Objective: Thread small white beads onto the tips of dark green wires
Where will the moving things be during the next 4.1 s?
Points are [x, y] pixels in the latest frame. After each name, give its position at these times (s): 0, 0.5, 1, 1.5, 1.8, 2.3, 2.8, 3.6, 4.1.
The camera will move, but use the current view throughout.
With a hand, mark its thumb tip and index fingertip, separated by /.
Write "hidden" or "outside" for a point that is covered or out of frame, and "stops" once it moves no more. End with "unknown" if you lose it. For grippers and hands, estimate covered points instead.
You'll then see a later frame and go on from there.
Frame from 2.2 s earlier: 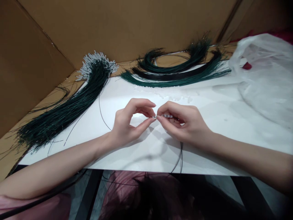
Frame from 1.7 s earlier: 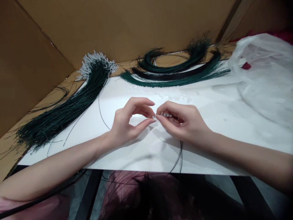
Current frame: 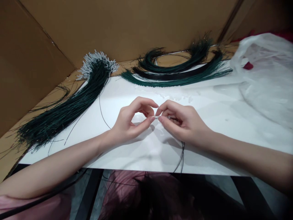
left hand: [154, 122]/[158, 107] [153, 123]/[156, 109] [152, 120]/[154, 107] [153, 123]/[155, 112] [152, 124]/[154, 115] [153, 121]/[156, 110] [151, 121]/[155, 111] [151, 121]/[154, 110] [154, 123]/[157, 112]
right hand: [160, 120]/[159, 119] [160, 121]/[161, 124] [160, 120]/[161, 123] [159, 121]/[160, 124] [159, 122]/[159, 124] [159, 121]/[160, 124] [171, 121]/[158, 118] [168, 124]/[155, 119] [158, 123]/[158, 125]

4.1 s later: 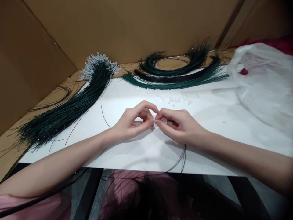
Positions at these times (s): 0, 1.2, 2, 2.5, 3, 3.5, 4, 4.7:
dark green wires with white beaded tips: [185, 149] [183, 145] [183, 146] [182, 146] [182, 145] [181, 144] stops
left hand: [155, 124]/[158, 114] [153, 113]/[151, 127] [152, 108]/[151, 126] [157, 114]/[153, 130] [158, 114]/[154, 127] [155, 110]/[152, 126] [157, 111]/[152, 126] [157, 112]/[153, 126]
right hand: [158, 124]/[158, 126] [159, 117]/[160, 121] [159, 116]/[159, 120] [157, 119]/[157, 122] [155, 120]/[161, 112] [159, 115]/[161, 114] stops

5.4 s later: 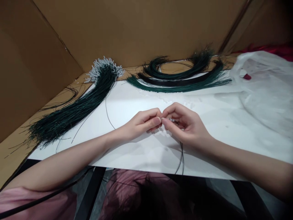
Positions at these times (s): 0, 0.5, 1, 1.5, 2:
dark green wires with white beaded tips: [182, 147] [183, 148] [185, 148] [187, 147] [181, 113]
left hand: [164, 118]/[159, 126] [164, 120]/[156, 130] [162, 121]/[156, 129] [153, 116]/[150, 123] [157, 96]/[169, 116]
right hand: [163, 121]/[163, 120] [162, 122]/[162, 118] [167, 122]/[162, 117] [163, 119]/[166, 124] [158, 51]/[159, 70]

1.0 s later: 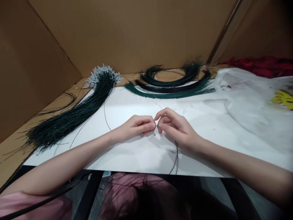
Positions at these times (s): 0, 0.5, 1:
dark green wires with white beaded tips: [177, 150] [180, 148] [170, 120]
left hand: [157, 125]/[152, 133] [149, 121]/[146, 127] [152, 105]/[163, 121]
right hand: [162, 126]/[157, 121] [158, 123]/[161, 128] [152, 71]/[153, 84]

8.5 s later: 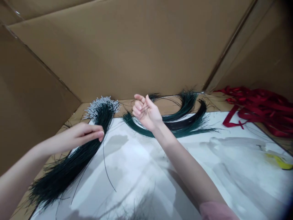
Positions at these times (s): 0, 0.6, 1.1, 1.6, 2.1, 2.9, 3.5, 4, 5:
few bare dark green wires: [140, 113] [113, 183] outside outside [123, 203] [132, 212] [132, 205] [137, 196] [141, 196]
left hand: [102, 136]/[99, 141] [112, 152]/[120, 152] [121, 193]/[121, 189] [124, 164]/[122, 163] [137, 143]/[133, 144] [144, 152]/[143, 153] [146, 149]/[144, 150] [146, 149]/[143, 152] [148, 143]/[147, 142]
right hand: [145, 95]/[135, 97] [109, 156]/[113, 176] [98, 208]/outside [109, 211]/outside [125, 181]/[128, 199] [130, 182]/[134, 205] [142, 154]/[140, 163] [147, 153]/[148, 159] [157, 148]/[158, 152]

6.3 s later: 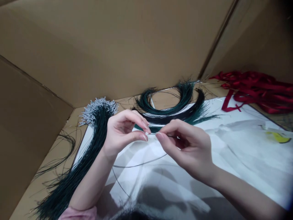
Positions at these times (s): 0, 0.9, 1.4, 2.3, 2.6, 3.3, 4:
few bare dark green wires: [153, 159] [153, 156] [153, 155] [152, 154] stops
small white bead: [147, 133] [149, 132] [150, 132] [151, 131] [151, 131] [153, 133] [153, 133]
left hand: [150, 136]/[145, 127] [152, 138]/[147, 123] [154, 138]/[149, 124] [154, 137]/[150, 126] [153, 137]/[149, 127] [156, 139]/[153, 129] [156, 138]/[153, 129]

